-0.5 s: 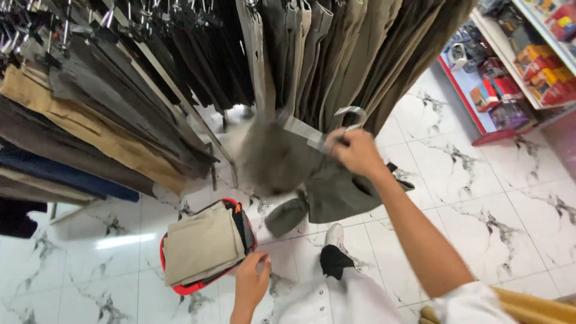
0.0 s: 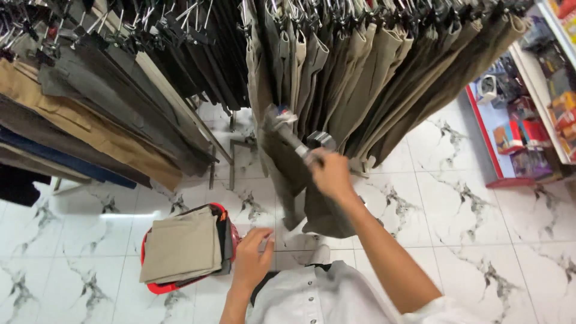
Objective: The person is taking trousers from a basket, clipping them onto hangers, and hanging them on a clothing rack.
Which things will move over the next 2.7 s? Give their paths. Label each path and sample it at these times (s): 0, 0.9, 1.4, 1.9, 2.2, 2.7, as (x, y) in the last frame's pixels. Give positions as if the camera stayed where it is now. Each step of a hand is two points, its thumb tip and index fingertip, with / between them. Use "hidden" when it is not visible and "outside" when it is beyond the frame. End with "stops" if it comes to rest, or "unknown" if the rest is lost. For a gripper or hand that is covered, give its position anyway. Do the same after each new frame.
dark olive trousers on a clip hanger: (301, 176) (283, 162) (262, 147) (258, 158) (263, 158) (246, 147)
left hand: (270, 239)/(273, 232) (270, 154)/(259, 156) (233, 146)/(225, 148) (232, 149)/(227, 147) (222, 130)/(195, 142) (215, 118)/(190, 132)
right hand: (312, 162)/(306, 158) (387, 133)/(382, 123) (371, 134)/(367, 125) (315, 167)/(335, 120) (326, 177)/(324, 167) (326, 185)/(321, 186)

